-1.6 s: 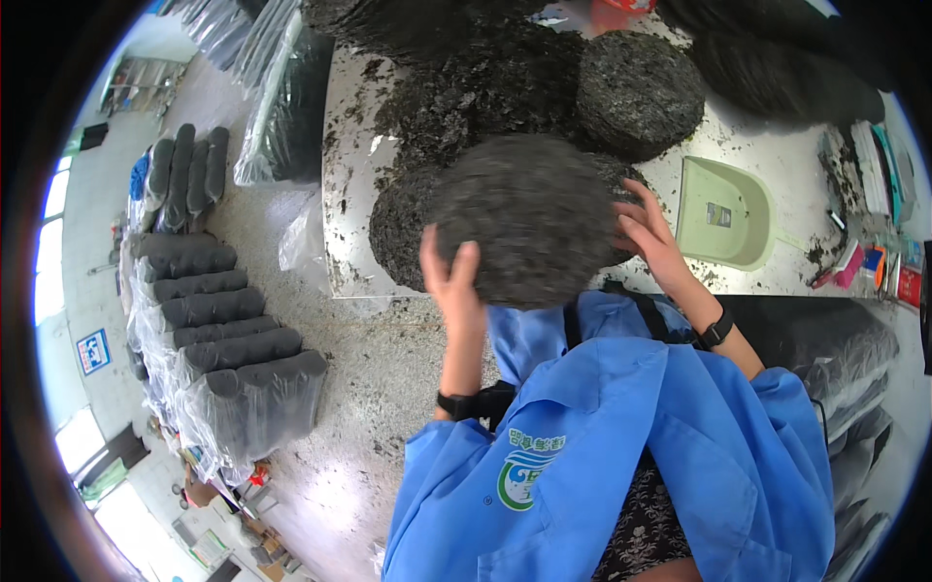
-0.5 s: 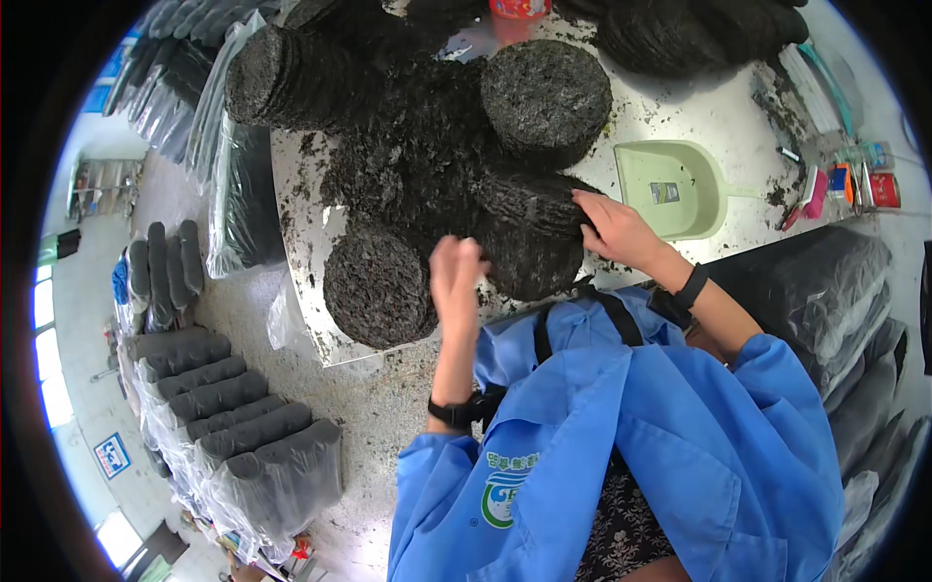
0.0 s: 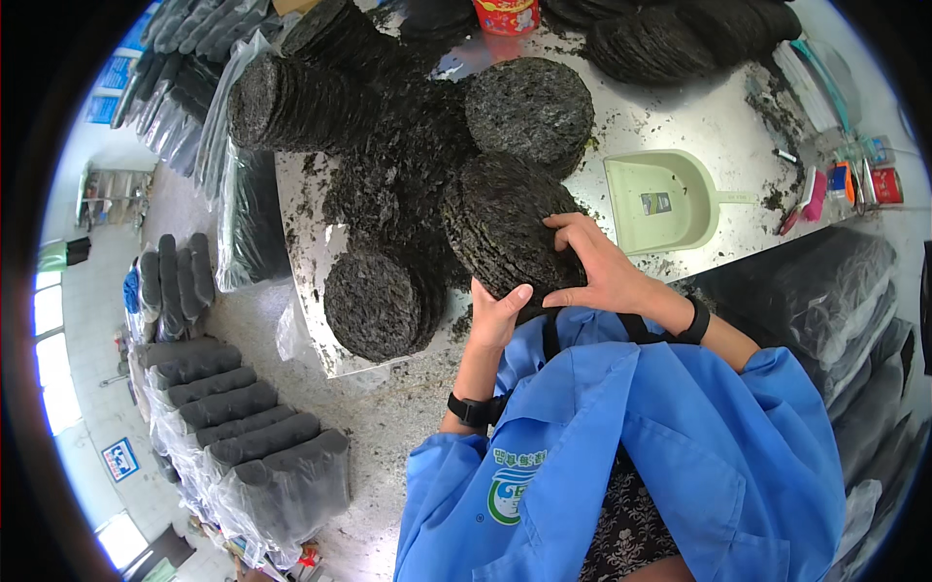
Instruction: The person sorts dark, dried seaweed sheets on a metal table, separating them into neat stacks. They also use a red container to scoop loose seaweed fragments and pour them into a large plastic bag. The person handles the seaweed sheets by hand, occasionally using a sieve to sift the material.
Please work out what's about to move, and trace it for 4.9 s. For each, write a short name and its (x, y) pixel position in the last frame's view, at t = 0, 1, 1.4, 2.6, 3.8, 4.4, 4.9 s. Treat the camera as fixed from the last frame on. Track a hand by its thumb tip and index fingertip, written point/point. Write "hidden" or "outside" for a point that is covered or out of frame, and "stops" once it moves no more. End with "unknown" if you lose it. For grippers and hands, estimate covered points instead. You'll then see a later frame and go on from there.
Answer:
bunch of round dried seaweed sheets: (513, 226) (478, 233) (483, 206) (461, 218) (456, 213) (472, 203) (490, 183)
left hand: (531, 286)/(507, 242) (418, 316)/(425, 260) (468, 288)/(461, 233) (405, 296)/(419, 246) (415, 290)/(426, 241) (461, 276)/(459, 228) (513, 251)/(486, 211)
right hand: (549, 307)/(564, 248) (670, 148)/(690, 121) (599, 213)/(593, 185) (686, 141)/(670, 135) (673, 139)/(662, 119) (603, 200)/(579, 172) (540, 251)/(527, 215)

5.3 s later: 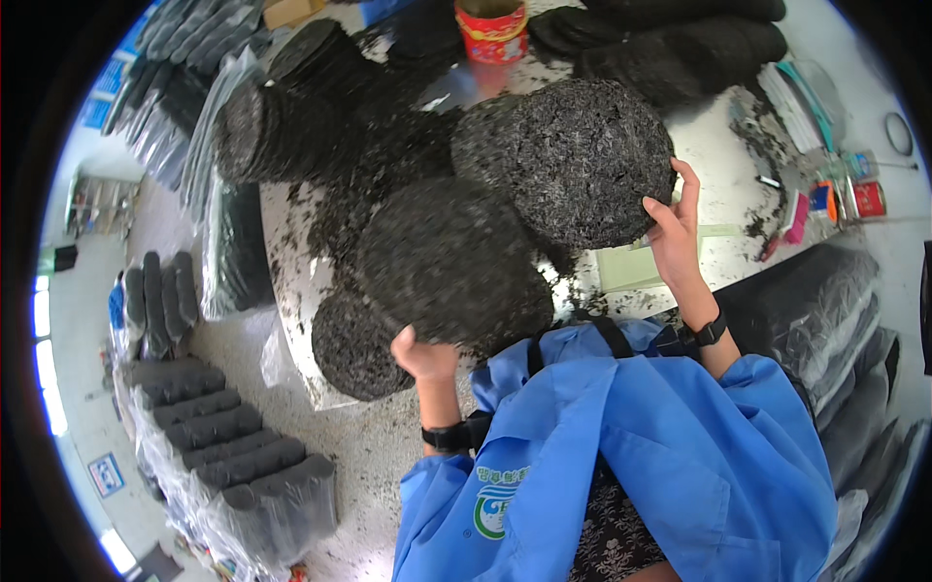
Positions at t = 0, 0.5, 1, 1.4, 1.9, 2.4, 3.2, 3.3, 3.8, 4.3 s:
bunch of round dried seaweed sheets: (446, 262) (453, 263) (494, 231) (455, 258) (451, 258) (519, 222) (457, 255) (460, 255) (530, 211) (619, 184)
left hand: (409, 333)/(416, 285) (413, 337)/(420, 285) (494, 300)/(470, 261) (410, 319)/(422, 276) (411, 327)/(420, 278) (527, 306)/(508, 259) (422, 323)/(429, 274) (435, 323)/(434, 277) (510, 296)/(490, 254) (418, 299)/(410, 275)
right hand: (644, 201)/(663, 159) (653, 199)/(666, 164) (548, 289)/(541, 251) (650, 212)/(665, 167) (673, 208)/(690, 172) (550, 308)/(551, 255) (667, 216)/(680, 180) (664, 219)/(676, 183) (576, 271)/(583, 243) (678, 219)/(689, 201)

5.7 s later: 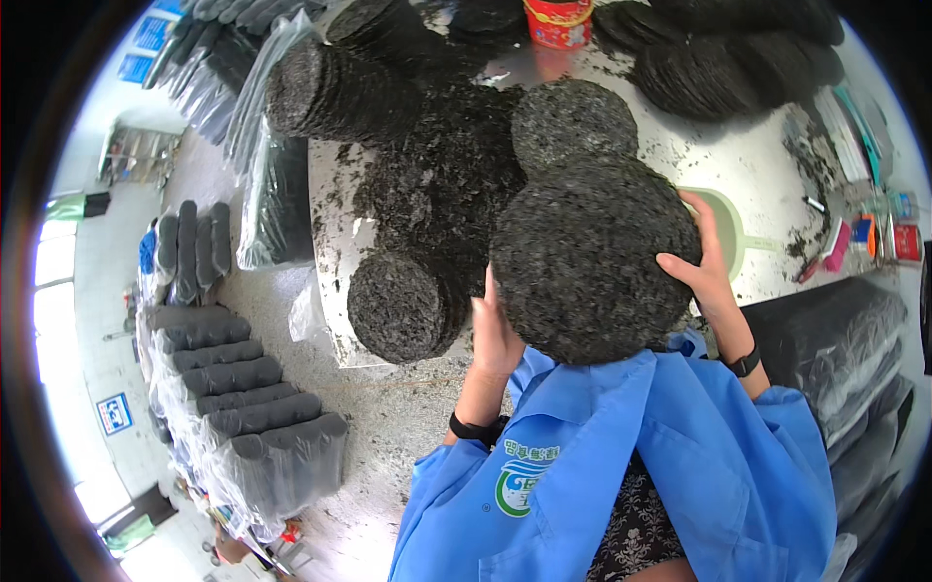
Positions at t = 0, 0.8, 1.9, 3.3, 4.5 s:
bunch of round dried seaweed sheets: (594, 262) (603, 254) (396, 311) stops
bunch of round dried seaweed sheets: (583, 288) (583, 288) (583, 288) (535, 282) (454, 340)
left hand: (474, 285)/(504, 256) (583, 290)/(524, 227) (371, 357)/(372, 347) (534, 293)/(525, 285) (542, 319)/(484, 294)
right hand: (663, 259)/(680, 194) (604, 280)/(598, 268) (619, 281)/(615, 267) (585, 317)/(561, 285) (568, 351)/(519, 268)

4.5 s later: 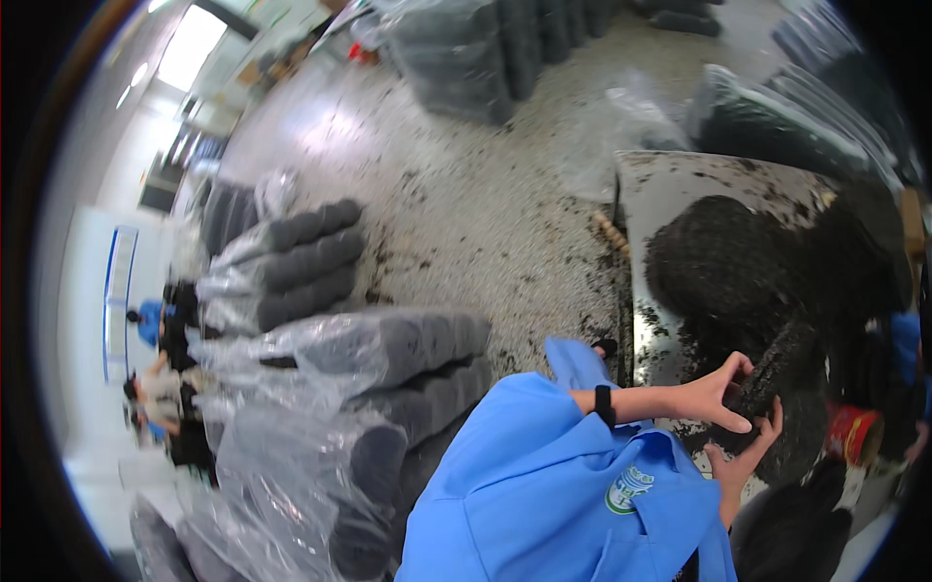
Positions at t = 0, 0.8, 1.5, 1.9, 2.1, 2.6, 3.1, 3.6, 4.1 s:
bunch of round dried seaweed sheets: (769, 378) (796, 385) (786, 420) (789, 414) (788, 415) (794, 425) (785, 412) (792, 418) (788, 422)
left hand: (742, 430)/(751, 376) (756, 423)/(780, 389) (735, 396)/(764, 386) (737, 361)/(766, 358) (733, 358)/(760, 358) (754, 414)/(776, 395) (742, 361)/(763, 365) (745, 388)/(772, 377) (748, 403)/(771, 387)
right hand: (708, 444)/(765, 410) (716, 438)/(789, 413) (749, 506)/(758, 505) (758, 563)/(767, 557) (760, 562)/(763, 563) (733, 462)/(770, 454) (759, 552)/(767, 545) (755, 531)/(769, 519) (753, 497)/(765, 494)

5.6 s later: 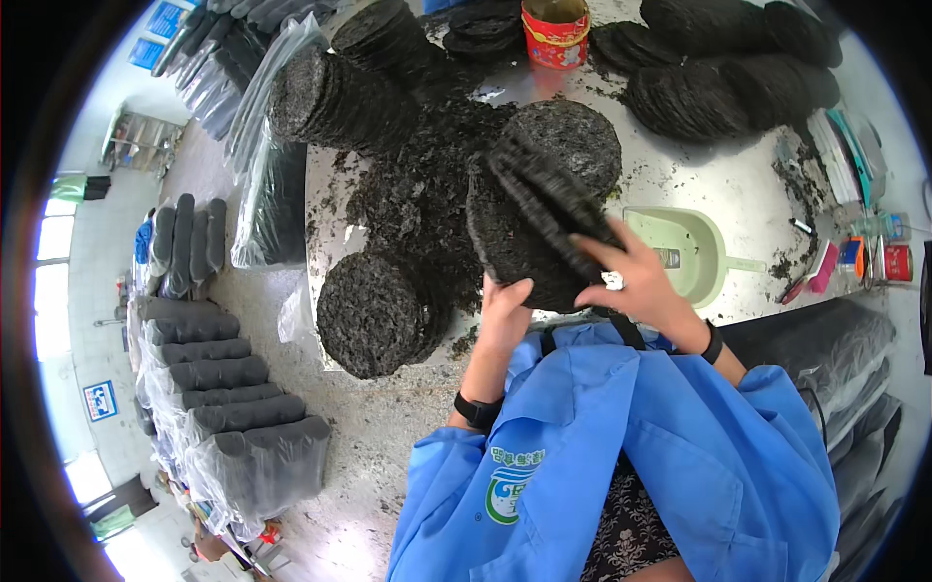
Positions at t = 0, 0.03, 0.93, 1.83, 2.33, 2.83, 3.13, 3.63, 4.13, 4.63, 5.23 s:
bunch of round dried seaweed sheets: (539, 226) (540, 226) (495, 233) (497, 212) (640, 168) (623, 184) (607, 195) (538, 265) (361, 318) stops
tall stack of round dried seaweed sheets: (571, 141) (571, 141) (571, 141) (571, 141) (571, 141) (571, 141) (571, 141) (571, 141) (571, 141) (571, 141) (626, 160)
pale green plastic dustpan: (677, 255) (677, 255) (677, 255) (677, 255) (677, 255) (677, 255) (677, 255) (677, 255) (671, 256) (709, 227) (724, 234)
left hand: (527, 282)/(512, 232) (537, 280)/(510, 229) (452, 307)/(458, 256) (460, 257)/(483, 226) (427, 269)/(447, 231) (423, 270)/(448, 230) (483, 272)/(459, 235) (492, 303)/(447, 275) (332, 350)/(309, 345) (418, 239)/(384, 216) (558, 227)/(525, 212)
right hand: (578, 301)/(584, 239) (573, 307)/(577, 243) (712, 193)/(703, 179) (647, 212)/(656, 182) (702, 197)/(726, 164) (694, 202)/(714, 172) (673, 211)/(689, 176) (613, 238)/(601, 207) (653, 308)/(647, 291) (675, 264)/(675, 246) (631, 200)/(629, 188)

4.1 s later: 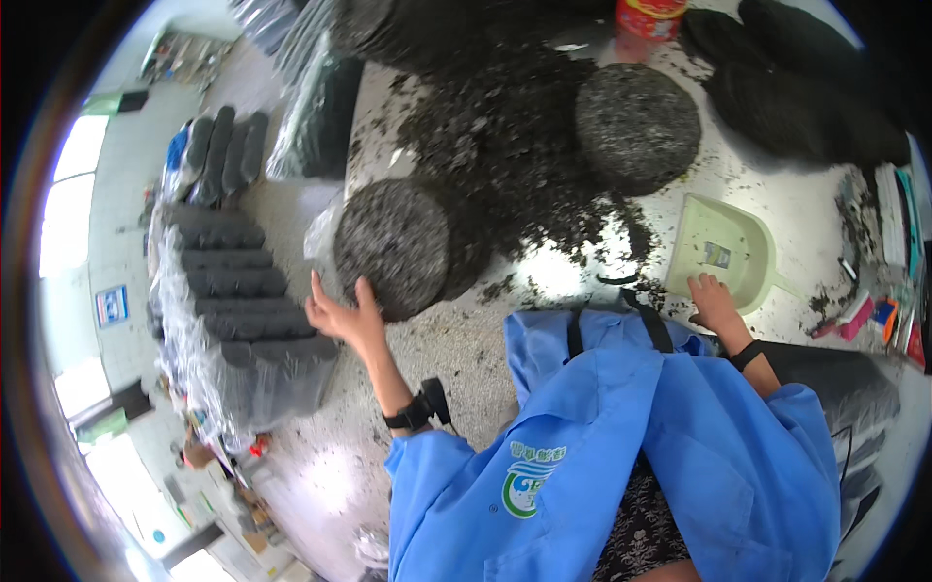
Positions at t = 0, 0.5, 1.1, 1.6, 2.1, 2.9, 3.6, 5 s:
tall stack of round dried seaweed sheets: (638, 127) (638, 127) (682, 170) (670, 216) (714, 243) stops
bunch of round dried seaweed sheets: hidden hidden hidden hidden (633, 193) (611, 204) (605, 200) (595, 190)
pale green plastic dustpan: (722, 255) (764, 239) (780, 250) stops
left hand: (357, 279)/(334, 270) (473, 177)/(441, 147) (618, 195)/(586, 172) (608, 223)/(571, 202) (635, 238)/(586, 188) (532, 230)/(552, 204) (507, 226)/(537, 194) (508, 227)/(532, 189)
right hand: (691, 301)/(689, 282) (723, 263)/(726, 246) (697, 187)/(695, 174) (691, 223)/(709, 197) (621, 294)/(654, 228) (778, 240)/(781, 226) (782, 243)/(785, 233) (772, 237)/(799, 217)

